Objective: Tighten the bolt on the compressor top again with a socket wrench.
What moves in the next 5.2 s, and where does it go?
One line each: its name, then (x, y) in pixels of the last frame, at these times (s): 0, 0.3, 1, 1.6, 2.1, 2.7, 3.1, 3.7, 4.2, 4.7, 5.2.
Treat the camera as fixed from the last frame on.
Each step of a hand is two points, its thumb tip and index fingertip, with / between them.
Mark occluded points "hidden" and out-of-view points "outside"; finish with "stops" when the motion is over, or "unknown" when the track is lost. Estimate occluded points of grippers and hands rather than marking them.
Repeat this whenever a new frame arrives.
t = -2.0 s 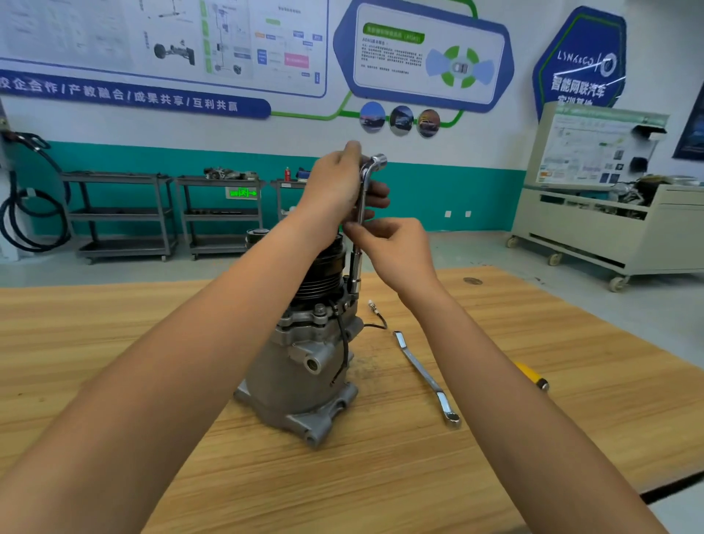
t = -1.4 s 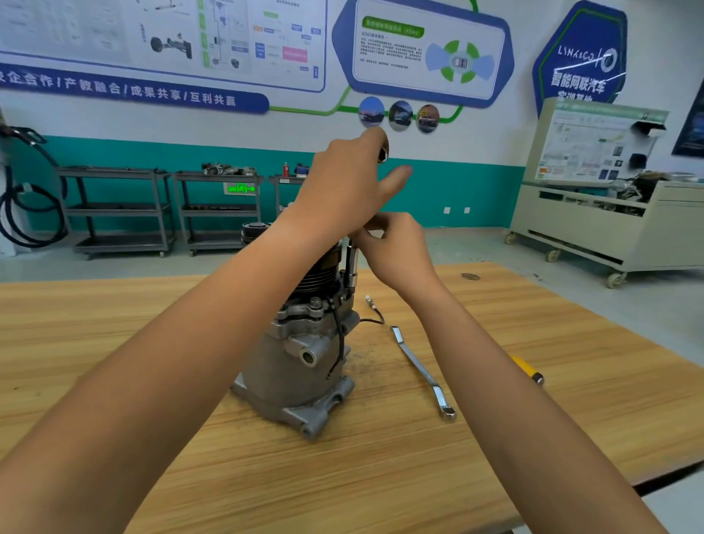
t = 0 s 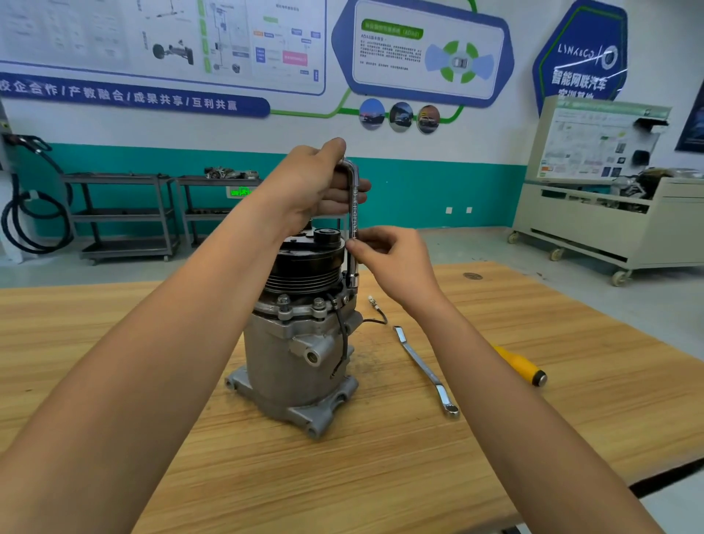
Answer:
L-shaped chrome socket wrench: (353, 220) (352, 221) (355, 219) (361, 226) (356, 222) (356, 254) (353, 238) (353, 224) (355, 226) (358, 228) (316, 195)
grey metal compressor with black pulley: (297, 329) (297, 329) (302, 330) (305, 329) (305, 330) (324, 351) (309, 345) (306, 333) (271, 295) (309, 334) (295, 330)
left hand: (339, 144)/(357, 171) (330, 146)/(358, 168) (340, 148)/(366, 167) (362, 156)/(369, 168) (391, 134)/(386, 159) (391, 125)/(384, 164) (393, 134)/(383, 175) (381, 157)/(367, 166) (391, 142)/(382, 174) (385, 159)/(367, 168) (328, 74)/(302, 93)
right hand: (346, 238)/(348, 231) (319, 290)/(357, 257) (291, 325)/(365, 261) (292, 328)/(332, 273) (292, 331)/(330, 278) (293, 329)/(332, 275) (293, 328)/(327, 280) (293, 331)/(324, 290) (302, 328)/(322, 292) (295, 327)/(324, 289) (294, 326)/(324, 283)

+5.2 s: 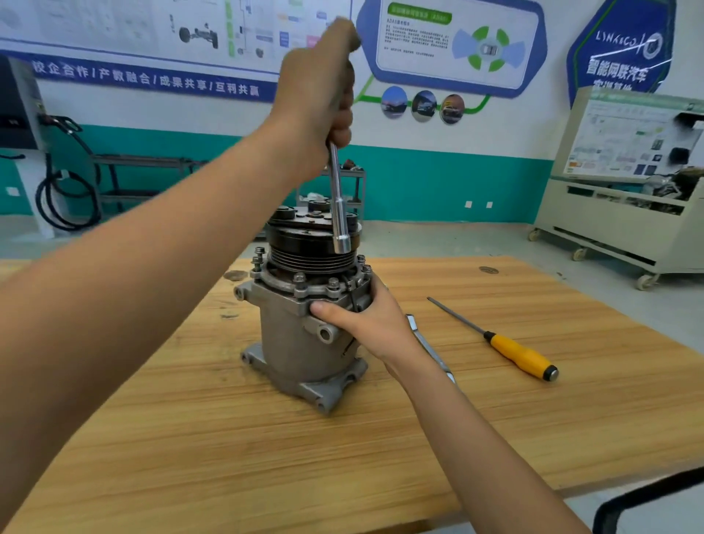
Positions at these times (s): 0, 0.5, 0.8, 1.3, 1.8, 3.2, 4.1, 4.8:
L-shaped chrome socket wrench: (334, 176) (335, 209) (344, 205) (333, 202) (342, 198) (335, 207) (337, 211) (338, 218)
left hand: (351, 54)/(325, 72) (359, 116)/(338, 133) (368, 124)/(378, 144) (354, 133)/(346, 144) (366, 150)/(354, 136) (349, 182)/(355, 167) (349, 190)/(361, 170) (359, 128)/(340, 147)
right hand: (308, 304)/(338, 266) (322, 287)/(358, 255) (354, 211)/(333, 202) (318, 213)/(326, 202) (318, 196)/(338, 198) (328, 217)/(319, 221) (334, 227)/(325, 228) (296, 330)/(373, 239)

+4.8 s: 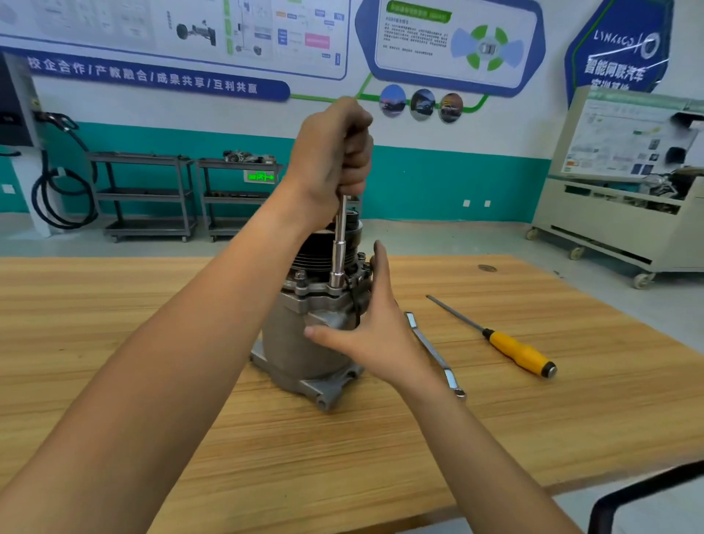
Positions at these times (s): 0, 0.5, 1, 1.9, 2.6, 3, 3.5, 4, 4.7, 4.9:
L-shaped chrome socket wrench: (341, 215) (339, 277) (342, 221) (341, 234) (345, 244) (346, 229) (356, 212) (357, 208) (359, 203) (354, 248)
grey metal compressor with black pulley: (310, 308) (336, 313) (325, 312) (325, 312) (328, 312) (322, 307) (307, 300) (278, 258) (306, 299) (326, 309)
left hand: (362, 125)/(344, 144) (313, 105)/(340, 148) (318, 106)/(351, 147) (320, 105)/(350, 150) (354, 130)/(365, 138) (375, 115)/(368, 141) (392, 122)/(399, 153) (384, 119)/(383, 150) (414, 115)/(395, 169) (410, 123)/(393, 155)
right hand: (298, 327)/(375, 236) (301, 325)/(385, 267) (304, 335)/(362, 273) (306, 335)/(359, 270) (305, 332)/(358, 276) (305, 338)/(351, 281) (325, 335)/(350, 266) (327, 328)/(345, 263) (330, 329)/(353, 266) (329, 326)/(351, 262)

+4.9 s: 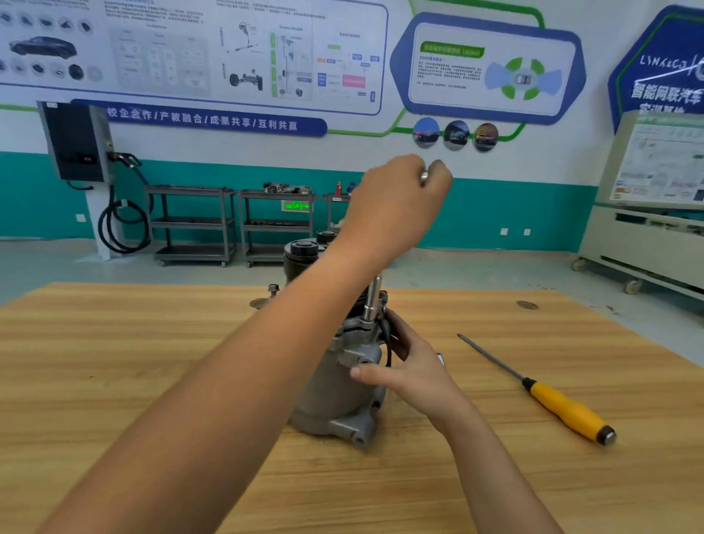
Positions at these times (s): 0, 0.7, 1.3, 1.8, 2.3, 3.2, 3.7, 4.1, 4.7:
L-shaped chrome socket wrench: (374, 291) (379, 241) (373, 267) (373, 246) (371, 178) (372, 311) (395, 178) (396, 179) (376, 289)
grey metal compressor with black pulley: (345, 352) (329, 338) (337, 345) (331, 341) (294, 337) (356, 348) (294, 328) (314, 343) (344, 350)
left hand: (436, 161)/(416, 194) (419, 165)/(416, 213) (410, 169)/(387, 189) (393, 166)/(395, 209) (380, 140)/(388, 202) (370, 149)/(378, 190) (406, 146)/(414, 202) (405, 149)/(413, 202) (407, 156)/(394, 191)

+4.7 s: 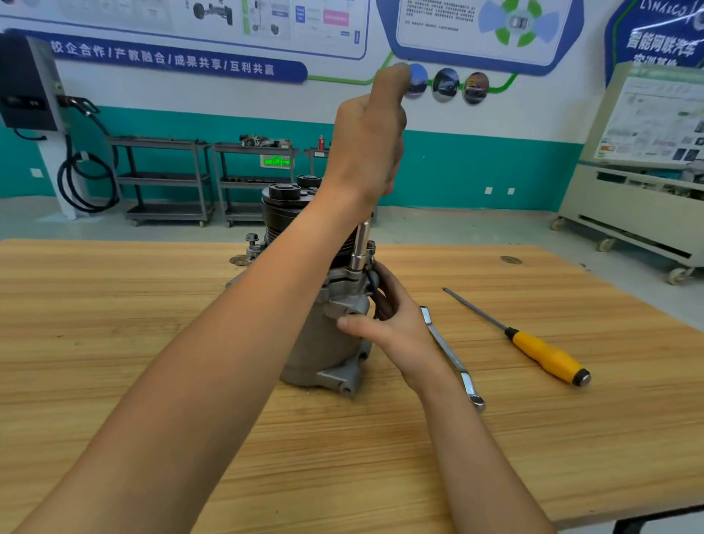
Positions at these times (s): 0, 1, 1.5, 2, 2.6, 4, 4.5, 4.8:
L-shaped chrome socket wrench: (362, 233) (305, 174) (318, 171) (316, 172) (328, 173) (318, 208) (328, 168) (322, 170)
grey metal compressor with black pulley: (328, 299) (309, 290) stops
left hand: (398, 76)/(384, 117) (265, 39)/(310, 108) (302, 49)/(319, 80) (330, 70)/(331, 84) (397, 48)/(376, 126) (391, 61)/(343, 88) (319, 50)/(334, 93) (366, 65)/(388, 102)
right hand: (334, 328)/(364, 258) (331, 324)/(364, 256) (325, 172)/(306, 156) (318, 183)/(301, 169) (315, 189)/(307, 189) (300, 153)/(313, 173) (308, 158)/(310, 183) (314, 168)/(309, 208)

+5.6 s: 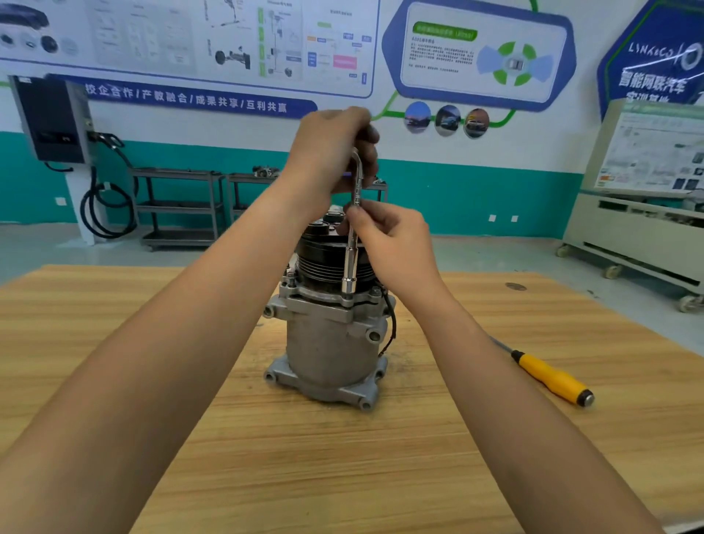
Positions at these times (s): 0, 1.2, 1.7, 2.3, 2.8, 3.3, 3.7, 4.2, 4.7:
L-shaped chrome socket wrench: (355, 211) (352, 213) (347, 259) (360, 219) (358, 217) (350, 266) (352, 215) (348, 267) (358, 222)
left hand: (363, 112)/(369, 140) (418, 136)/(394, 169) (366, 134)/(377, 158) (379, 128)/(381, 172) (389, 111)/(379, 147) (444, 123)/(399, 163) (424, 113)/(400, 167) (358, 127)/(349, 112) (388, 138)/(409, 155)
right hand: (350, 205)/(337, 226) (347, 222)/(333, 237) (337, 223)/(331, 239) (345, 229)/(343, 252) (342, 229)/(357, 262) (349, 235)/(337, 256) (346, 221)/(326, 218) (338, 228)/(334, 233) (342, 231)/(338, 242)

